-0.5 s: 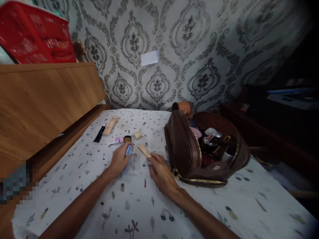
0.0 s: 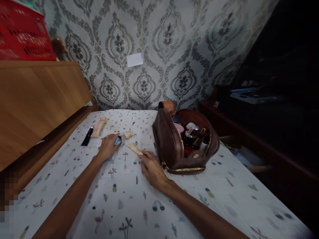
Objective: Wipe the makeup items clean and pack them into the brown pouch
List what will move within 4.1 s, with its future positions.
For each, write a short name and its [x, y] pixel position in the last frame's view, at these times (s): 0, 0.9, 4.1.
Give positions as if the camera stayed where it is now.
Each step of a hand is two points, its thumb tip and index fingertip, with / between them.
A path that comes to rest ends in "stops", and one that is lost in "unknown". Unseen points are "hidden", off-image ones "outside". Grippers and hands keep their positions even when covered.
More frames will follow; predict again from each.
blue cloth: [117, 143] [134, 174] [127, 168]
small black round jar: [120, 140] [142, 163] [136, 173]
left hand: [117, 142]/[119, 134] [139, 172]/[141, 164] [135, 165]/[137, 165]
right hand: [143, 163]/[136, 157] [140, 165]/[137, 159] [138, 181]/[137, 165]

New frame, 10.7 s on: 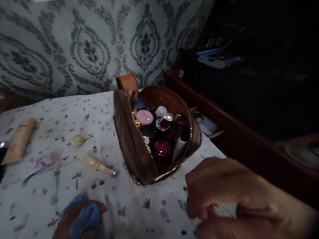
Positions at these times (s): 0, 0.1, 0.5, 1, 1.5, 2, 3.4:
blue cloth: hidden hidden [64, 160] [55, 174] [72, 230] [67, 232] outside
small cream-yellow jar: [77, 141] [77, 141] [77, 141] [68, 161] [82, 214] [80, 226] outside
right hand: [191, 227]/[194, 230] outside [98, 204]/[91, 206] [84, 198]/[84, 183] [82, 222]/[94, 198] outside/[86, 214] outside/[79, 217]

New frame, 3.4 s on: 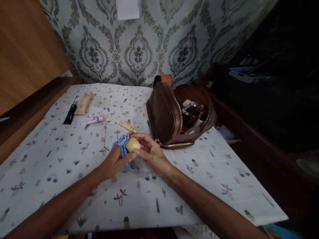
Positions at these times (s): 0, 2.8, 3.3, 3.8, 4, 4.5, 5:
blue cloth: [124, 145] hidden hidden [136, 150] [136, 155] [100, 124] [99, 129]
small cream-yellow jar: [133, 144] [184, 124] [185, 123] stops
right hand: [134, 151]/[134, 139] [192, 116]/[194, 120] unknown

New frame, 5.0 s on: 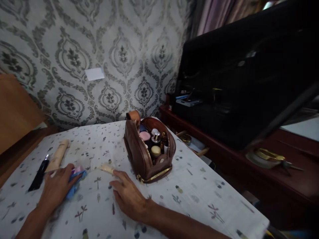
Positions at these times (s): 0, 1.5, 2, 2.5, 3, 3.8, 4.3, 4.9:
blue cloth: [75, 184] [77, 195] [95, 208] [82, 196] [104, 210] [107, 204] [103, 206] [91, 208]
pink and white tube: [75, 173] [105, 186] [109, 187] [108, 185] [110, 189] [111, 192] [110, 192] [101, 186]
left hand: [79, 173]/[74, 171] [79, 179]/[83, 173] [103, 187]/[100, 190] [81, 182]/[87, 176] [106, 197]/[108, 188] [106, 203]/[109, 190] [104, 203]/[107, 190] [98, 189]/[91, 187]
right hand: [116, 192]/[109, 187] [110, 185]/[113, 182] [107, 195]/[112, 190] [109, 195]/[112, 185] [110, 199]/[115, 186] [111, 198]/[118, 191] [110, 202]/[113, 190] [113, 195]/[115, 179]

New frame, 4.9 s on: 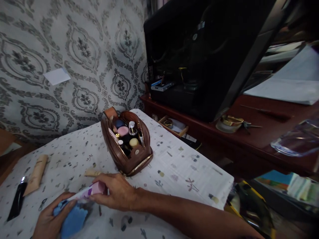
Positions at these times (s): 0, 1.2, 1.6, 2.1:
blue cloth: [73, 218] [72, 209] [77, 211] [79, 208]
pink and white tube: [89, 192] [94, 196] [92, 191] [98, 189]
left hand: [77, 198]/[73, 197] [70, 187]/[73, 191] [77, 191]/[78, 186] [79, 182]/[77, 179]
right hand: [90, 200]/[92, 183] [98, 202]/[96, 195] [95, 203]/[96, 188] [104, 204]/[99, 184]

